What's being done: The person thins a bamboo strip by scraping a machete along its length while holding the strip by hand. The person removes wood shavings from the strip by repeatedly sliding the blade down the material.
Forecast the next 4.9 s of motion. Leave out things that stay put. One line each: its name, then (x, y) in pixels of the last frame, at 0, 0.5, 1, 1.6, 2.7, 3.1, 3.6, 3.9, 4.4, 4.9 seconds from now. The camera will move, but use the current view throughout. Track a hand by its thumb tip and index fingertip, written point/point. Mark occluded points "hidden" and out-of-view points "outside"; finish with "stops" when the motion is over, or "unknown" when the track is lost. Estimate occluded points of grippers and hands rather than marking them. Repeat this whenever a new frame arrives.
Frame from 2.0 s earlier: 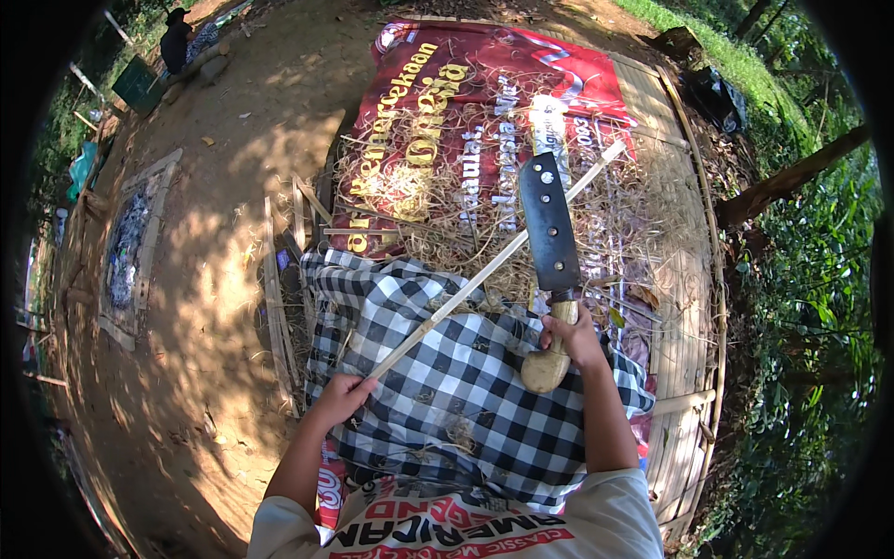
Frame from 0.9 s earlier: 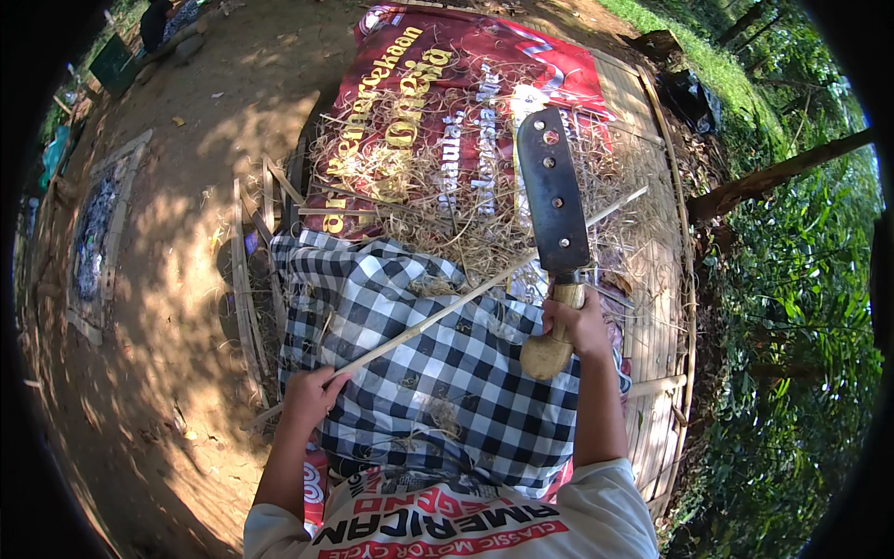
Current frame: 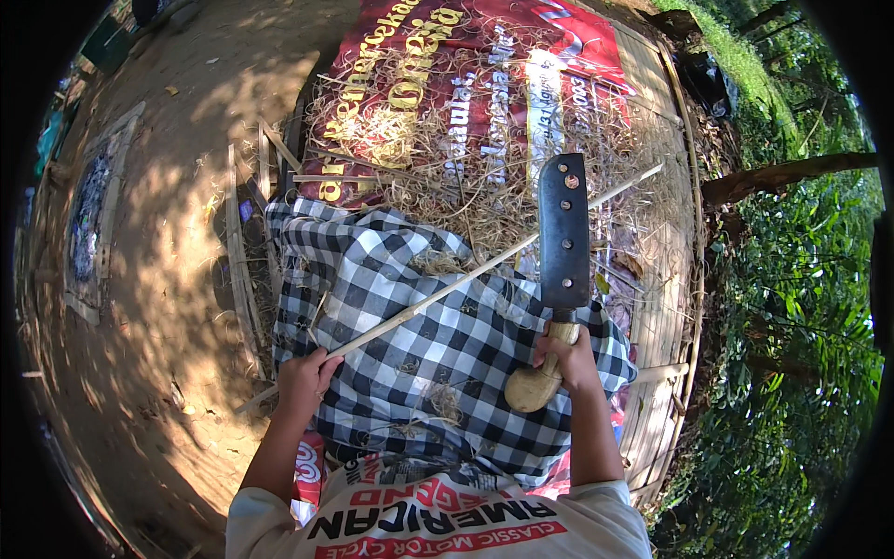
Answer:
machete with wooden handle: (564, 266) (574, 252) (568, 262) (520, 276) (459, 315) (447, 319) (497, 296) (521, 310) (547, 315) (545, 319)
long thin bamboo strip: (453, 288) (454, 281) (453, 279) (445, 282) (478, 275) (466, 273) (438, 266) (417, 237) (333, 103) (403, 178)
left hand: (340, 356)/(323, 366) (338, 357)/(321, 368) (336, 357)/(320, 364) (329, 360)/(313, 365) (326, 357)/(311, 362) (329, 356)/(315, 363) (334, 356)/(323, 363) (311, 330)/(300, 347) (308, 252)/(291, 237) (285, 252)/(274, 262)
right hand: (544, 340)/(548, 331) (563, 330)/(564, 322) (543, 343)/(545, 334) (534, 355)/(535, 344) (486, 395)/(485, 381) (476, 397)/(477, 387) (490, 389)/(491, 375) (505, 397)/(508, 382) (510, 400)/(514, 387) (499, 400)/(506, 390)

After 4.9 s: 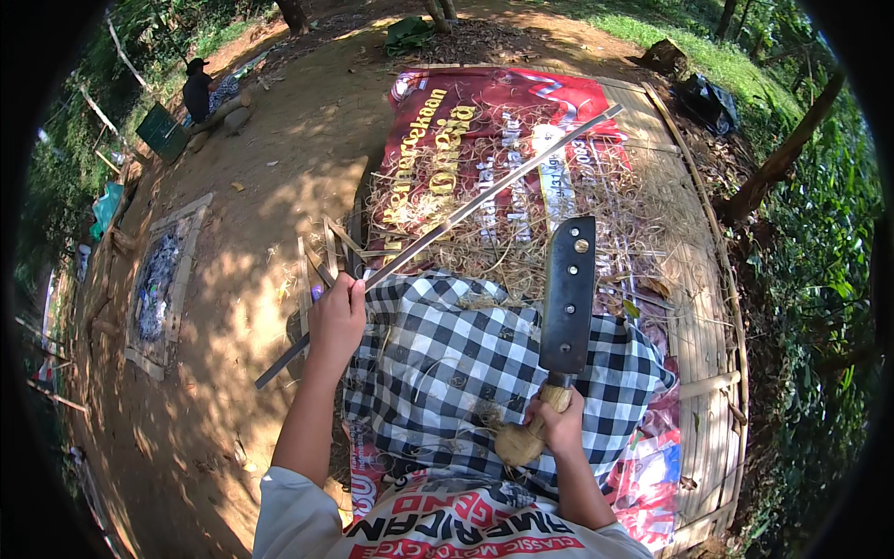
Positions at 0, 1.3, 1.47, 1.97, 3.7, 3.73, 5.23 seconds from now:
machete with wooden handle: (566, 327) (482, 300) (465, 307) (571, 244) (512, 273) (500, 279) (523, 262)
long thin bamboo strip: (440, 231) (492, 284) (494, 284) (481, 315) (488, 293) (483, 300) (500, 286)
left hand: (361, 283)/(352, 293) (401, 379)/(399, 388) (402, 380)/(397, 391) (404, 384)/(393, 395) (402, 382)/(396, 394) stops
right hand: (537, 403)/(542, 395) (501, 356)/(519, 341) (495, 355)/(516, 334) (582, 289)/(599, 281) (544, 308)/(568, 291) (535, 313)/(559, 295) (553, 292)/(573, 270)

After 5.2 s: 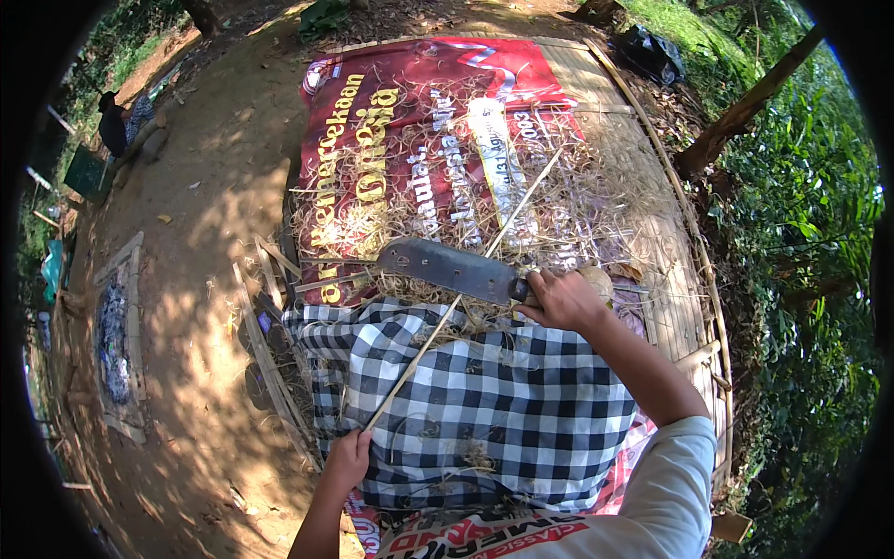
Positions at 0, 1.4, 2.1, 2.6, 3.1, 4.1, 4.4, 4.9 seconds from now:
machete with wooden handle: (478, 278) (399, 351) (584, 218) (440, 337) (492, 371) (487, 351) (491, 339) (472, 365)
long thin bamboo strip: (455, 303) (444, 303) (448, 319) (437, 323) (449, 360) (451, 342) (455, 332) (477, 318)
right hand: (518, 309)/(538, 278) (450, 374)/(467, 343) (594, 264)/(614, 263) (481, 400)/(481, 371) (501, 444)/(509, 405) (510, 424)/(516, 395) (514, 410)/(521, 384) (505, 436)/(504, 416)

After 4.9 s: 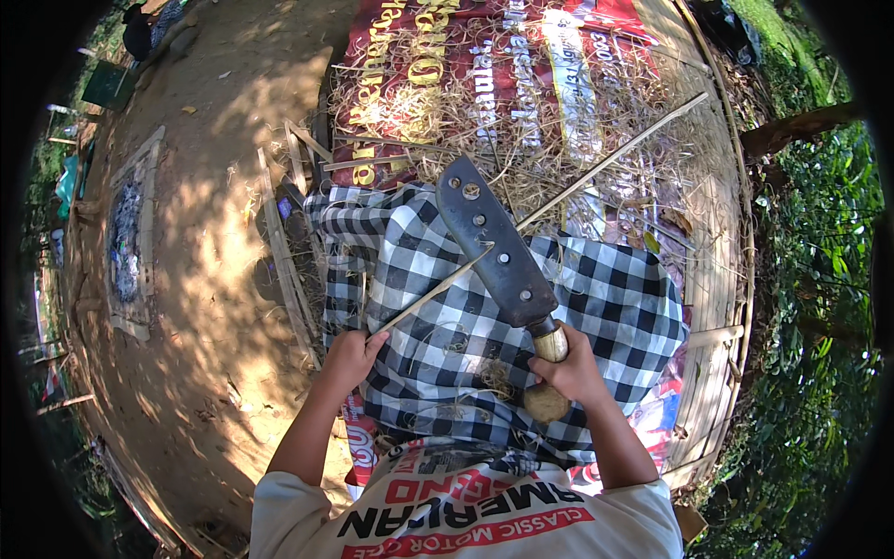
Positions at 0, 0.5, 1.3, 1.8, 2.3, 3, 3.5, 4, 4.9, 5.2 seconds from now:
machete with wooden handle: (513, 274) (530, 259) (517, 268) (512, 279) (548, 258) (474, 324) (501, 304) (493, 314) (564, 278) (582, 283)
long thin bamboo strip: (522, 225) (535, 198) (525, 198) (517, 205) (501, 224) (498, 230) (497, 211) (483, 208) (332, 180) (287, 170)
left hand: (388, 329)/(367, 348) (387, 331)/(369, 349) (388, 329)/(370, 345) (387, 328)/(369, 345) (388, 328)/(370, 345) (387, 330)/(369, 349) (391, 326)/(376, 343) (386, 325)/(375, 340) (340, 239)/(344, 282) (316, 167)/(358, 199)
right hand: (534, 362)/(535, 339) (545, 350)/(548, 337) (522, 363)/(523, 352) (529, 371)/(531, 361) (536, 351)/(541, 342) (516, 394)/(516, 386) (522, 386)/(522, 377) (518, 393)/(518, 383) (552, 369)/(557, 360) (547, 378)/(559, 370)

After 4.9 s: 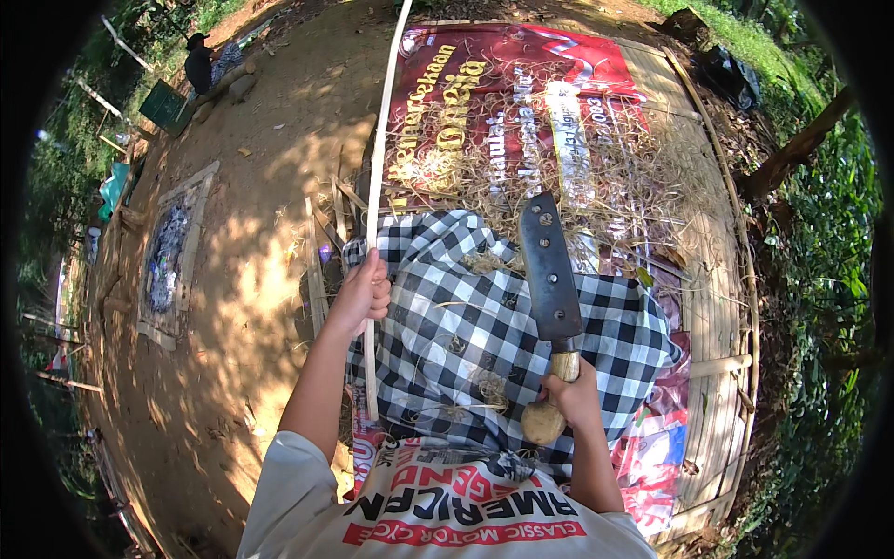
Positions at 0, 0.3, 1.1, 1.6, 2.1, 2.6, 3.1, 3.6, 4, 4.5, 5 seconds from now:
machete with wooden handle: (555, 296) (565, 294) (652, 303) (687, 300) (684, 272) (434, 301) (458, 319) (499, 321) (500, 319) (449, 306) (593, 197)
long thin bamboo strip: (374, 203) (348, 180) (447, 320) (481, 325) (498, 273) (495, 275) (505, 280) (506, 275) (499, 265) (477, 252) (472, 281)
left hand: (375, 247)/(374, 280) (367, 181)/(391, 204) (490, 317)/(514, 304) (379, 315)/(368, 303) (391, 368)/(377, 386) (387, 367)/(377, 387) (395, 369)/(383, 387) (399, 369)/(388, 388) (401, 369)/(393, 387) (398, 366)/(393, 382) (395, 373)/(391, 388)
right hand: (545, 378)/(550, 371) (536, 376)/(550, 375) (619, 335)/(595, 331) (647, 325)/(629, 321) (621, 325)/(646, 315) (487, 358)/(500, 324) (510, 349)/(531, 319) (548, 346)/(572, 311) (545, 352)/(569, 322) (491, 344)/(517, 319) (606, 244)/(631, 246)

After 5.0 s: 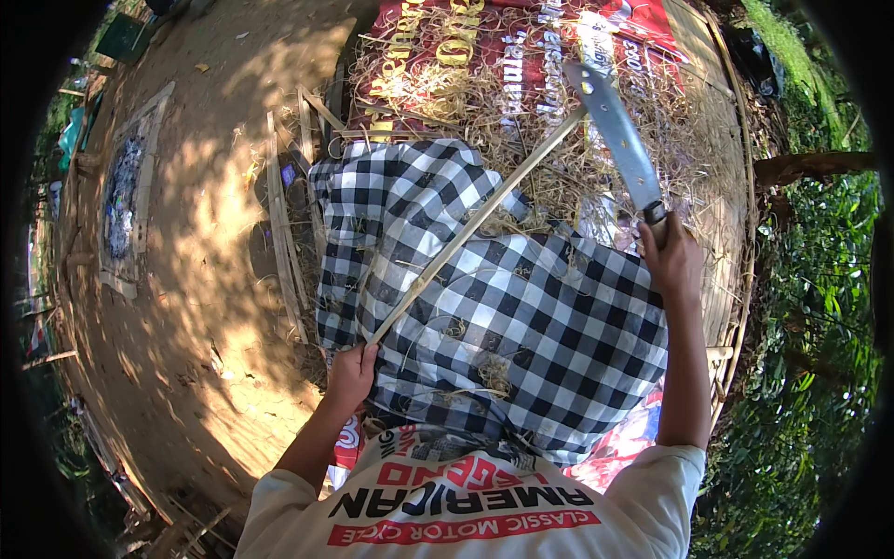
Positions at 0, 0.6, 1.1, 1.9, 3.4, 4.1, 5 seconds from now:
machete with wooden handle: (633, 165) (514, 218) (468, 257) (658, 197) (599, 187) (729, 202) (455, 257)
long thin bamboo strip: (468, 232) (475, 229) (483, 233) (476, 240) (475, 258) (476, 243) (487, 239)
left hand: (375, 344)/(370, 357) (373, 344)/(364, 352) (377, 342)/(370, 350) (376, 343)/(370, 344) (381, 347)/(373, 345) (378, 342)/(371, 339) (382, 349)/(371, 356)
right hand: (639, 225)/(663, 232) (547, 292)/(580, 274) (522, 297)/(551, 268) (655, 257)/(670, 268) (622, 241)/(650, 236) (719, 213)/(722, 238) (501, 311)/(536, 288)

